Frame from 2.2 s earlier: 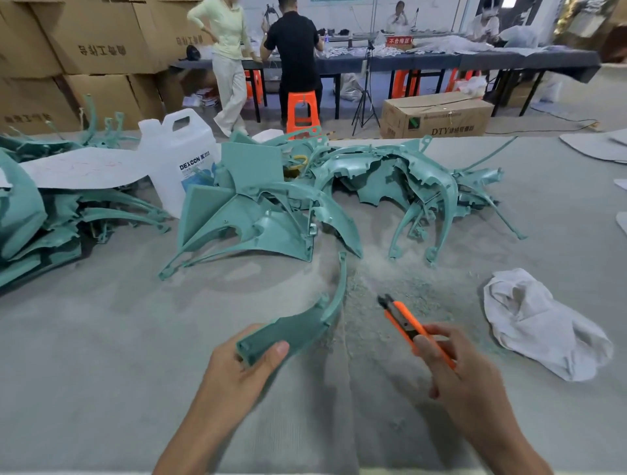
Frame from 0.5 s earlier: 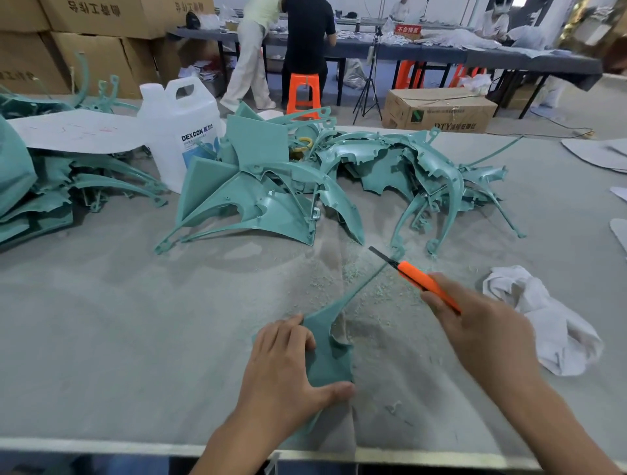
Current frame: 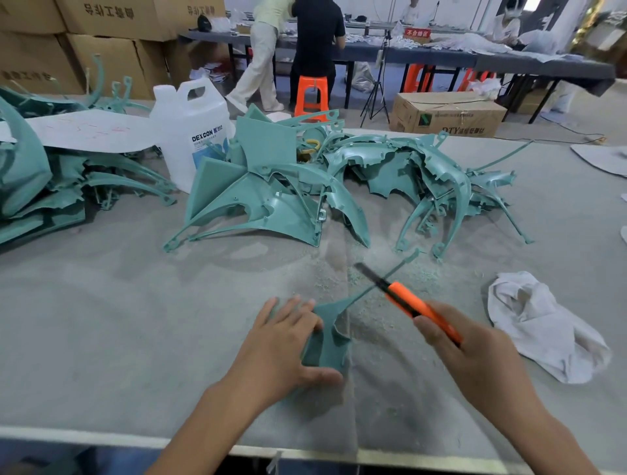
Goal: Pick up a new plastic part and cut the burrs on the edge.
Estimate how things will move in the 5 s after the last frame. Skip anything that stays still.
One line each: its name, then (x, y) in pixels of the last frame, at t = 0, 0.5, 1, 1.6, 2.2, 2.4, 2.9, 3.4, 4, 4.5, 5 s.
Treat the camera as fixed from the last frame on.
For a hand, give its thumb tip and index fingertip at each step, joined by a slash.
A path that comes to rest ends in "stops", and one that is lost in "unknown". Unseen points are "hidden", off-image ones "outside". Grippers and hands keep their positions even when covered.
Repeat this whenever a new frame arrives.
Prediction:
orange utility knife: (409, 302) (378, 326) (374, 326) (374, 338) (373, 347) (377, 354) (388, 351) (445, 300) (486, 270) (450, 306) (438, 330)
green plastic part with curved arm: (321, 343) (304, 318) (305, 319) (304, 318) (304, 318) (304, 318) (305, 324) (293, 336) (291, 336) (298, 345) (296, 335)
left hand: (344, 373)/(321, 326) (330, 351)/(298, 331) (328, 352)/(298, 331) (324, 357)/(294, 331) (323, 356)/(292, 331) (326, 359)/(293, 327) (330, 367)/(294, 336) (357, 288)/(357, 271) (355, 287)/(356, 275) (352, 284)/(348, 268) (283, 388)/(288, 310)
right hand: (425, 322)/(420, 311) (388, 347)/(392, 344) (381, 350)/(383, 343) (391, 361)/(388, 345) (389, 373)/(387, 352) (390, 384)/(384, 367) (397, 382)/(393, 358) (449, 318)/(440, 314) (497, 286)/(492, 313) (459, 332)/(447, 349) (451, 359)/(434, 363)

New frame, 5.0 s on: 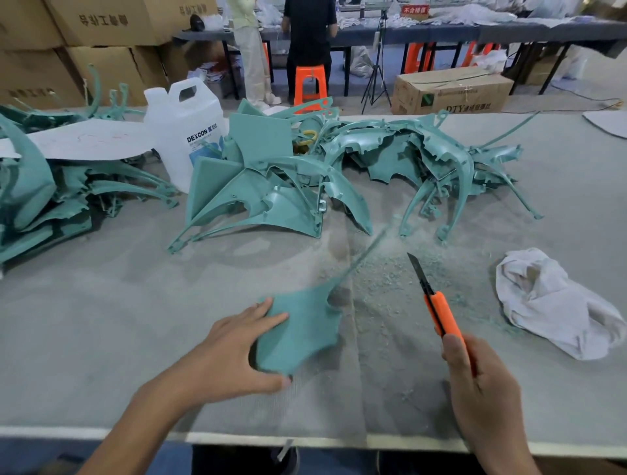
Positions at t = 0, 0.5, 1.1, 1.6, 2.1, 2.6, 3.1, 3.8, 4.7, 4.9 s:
orange utility knife: (442, 313) (372, 336) (372, 328) (422, 297) (463, 262) (451, 292) (354, 346) (339, 356) (346, 338) (335, 338)
green plastic part with curved arm: (299, 326) (319, 298) (348, 284) (351, 290) (384, 297) (391, 262) (305, 302) (307, 301) (309, 303) (313, 304)
left hand: (288, 378)/(291, 302) (308, 307)/(313, 298) (329, 298)/(316, 317) (335, 303)/(324, 318) (375, 315)/(387, 300) (361, 301)/(364, 278) (301, 292)/(284, 288) (305, 291)/(286, 290) (305, 296)/(285, 293) (309, 298)/(290, 295)
right hand: (455, 341)/(439, 347) (394, 359)/(376, 365) (385, 370)/(383, 340) (438, 329)/(425, 322) (404, 310)/(421, 275) (414, 294)/(404, 284) (347, 356)/(335, 349) (330, 360)/(322, 363) (338, 339)/(327, 345) (324, 348)/(314, 351)

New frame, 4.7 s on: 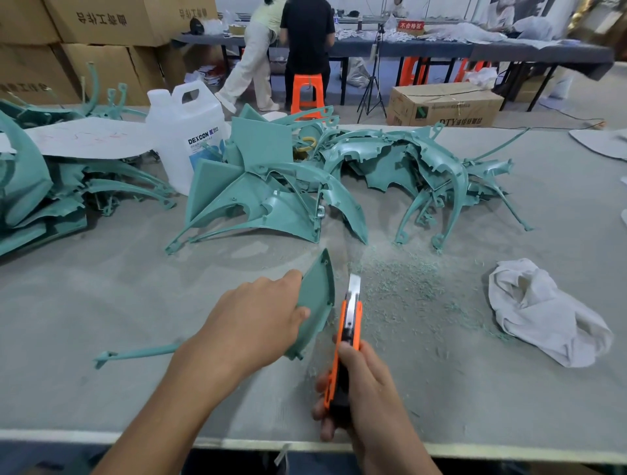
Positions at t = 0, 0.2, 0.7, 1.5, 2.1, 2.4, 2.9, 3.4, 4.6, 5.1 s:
orange utility knife: (346, 343) (335, 342) (412, 285) (390, 321) (388, 340) (403, 292) (414, 275) (418, 250) hidden hidden
green plastic part with curved arm: (310, 307) (314, 308) (344, 317) (339, 261) (317, 289) (324, 304) (304, 289) (298, 305) (29, 328) outside
left hand: (306, 300)/(287, 296) (311, 302)/(292, 299) (334, 321)/(313, 321) (368, 306)/(356, 268) (283, 331)/(308, 275) (280, 325)/(311, 289) (229, 317)/(279, 270) (221, 327)/(277, 290) (44, 369)/(28, 361) unknown
right hand: (338, 343)/(327, 350) (324, 352)/(314, 355) (400, 299)/(390, 296) (325, 365)/(341, 342) (402, 355)/(402, 362) (414, 309)/(417, 323) (418, 280)/(421, 310) (432, 265)/(422, 291) unknown

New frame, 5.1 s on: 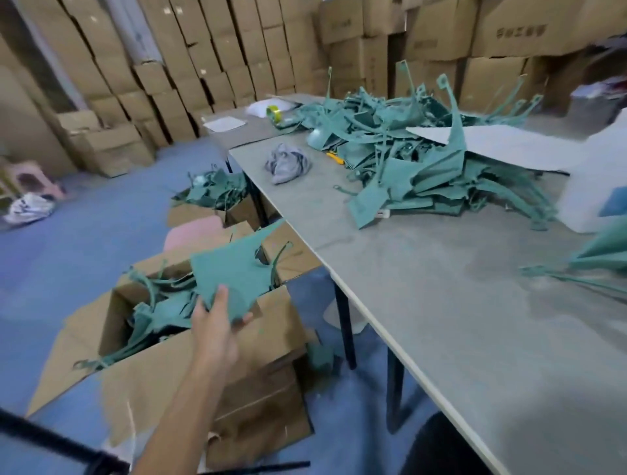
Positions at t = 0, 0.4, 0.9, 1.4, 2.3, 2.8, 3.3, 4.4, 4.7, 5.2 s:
green plastic part with curved arm: (300, 281) (229, 283) hidden hidden hidden hidden hidden hidden hidden hidden

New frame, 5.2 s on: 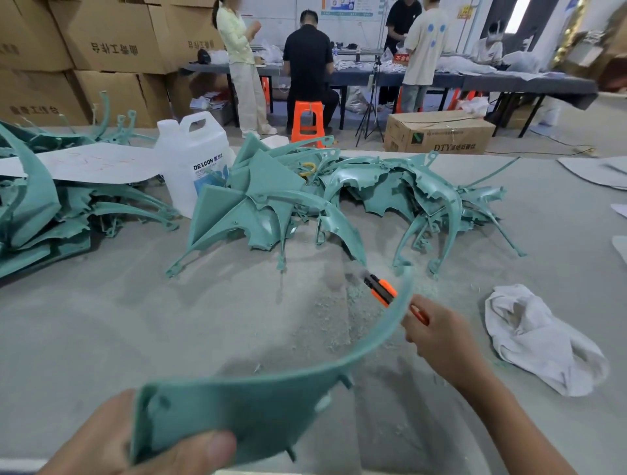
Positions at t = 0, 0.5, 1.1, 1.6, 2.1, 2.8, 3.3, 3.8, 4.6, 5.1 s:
orange utility knife: (388, 294) (399, 311) (385, 328) (348, 355) (346, 358) (342, 357) (343, 359) (345, 358) (366, 356) (335, 384)
green plastic part with curved arm: (255, 411) (285, 376) (312, 370) (317, 369) (317, 371) (324, 369) (327, 367) (326, 368) (271, 392) (272, 387)
left hand: (230, 466)/(231, 393) (281, 440)/(286, 378) (321, 393)/(298, 336) (325, 393)/(300, 369) (325, 389)/(299, 361) (333, 421)/(323, 385) (331, 427)/(323, 389) (330, 425)/(323, 392) (316, 378)/(263, 318) (309, 366)/(269, 316)
right hand: (398, 306)/(395, 315) (403, 328)/(396, 323) (385, 358)/(380, 337) (353, 375)/(340, 349) (352, 380)/(336, 347) (346, 378)/(340, 351) (346, 376)/(341, 347) (345, 376)/(341, 355) (377, 382)/(366, 361) (351, 400)/(335, 371)

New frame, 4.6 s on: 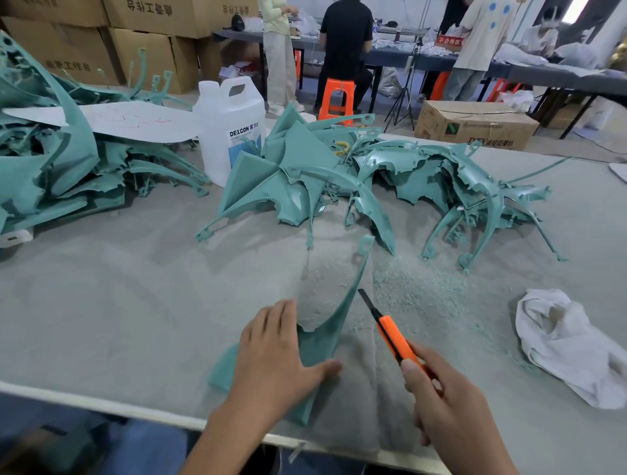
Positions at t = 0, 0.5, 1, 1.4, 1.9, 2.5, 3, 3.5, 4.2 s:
orange utility knife: (396, 340) (362, 363) (361, 355) (400, 308) (388, 319) (407, 304) (428, 297) (383, 317) (372, 318)
green plastic part with curved arm: (294, 362) (295, 359) (296, 359) (296, 358) (296, 355) (289, 353) (213, 327) (204, 289) (210, 290)
left hand: (341, 355)/(290, 291) (334, 343)/(296, 290) (331, 351)/(293, 289) (330, 352)/(293, 289) (331, 352)/(291, 288) (322, 352)/(287, 285) (310, 285)/(302, 262) (314, 298)/(328, 283) (305, 300)/(330, 276)
right hand: (405, 367)/(395, 344) (376, 380)/(364, 351) (381, 375)/(360, 343) (412, 331)/(395, 301) (399, 334)/(382, 306) (417, 328)/(410, 302) (429, 325)/(416, 322) (390, 334)/(391, 315) (377, 334)/(372, 315)

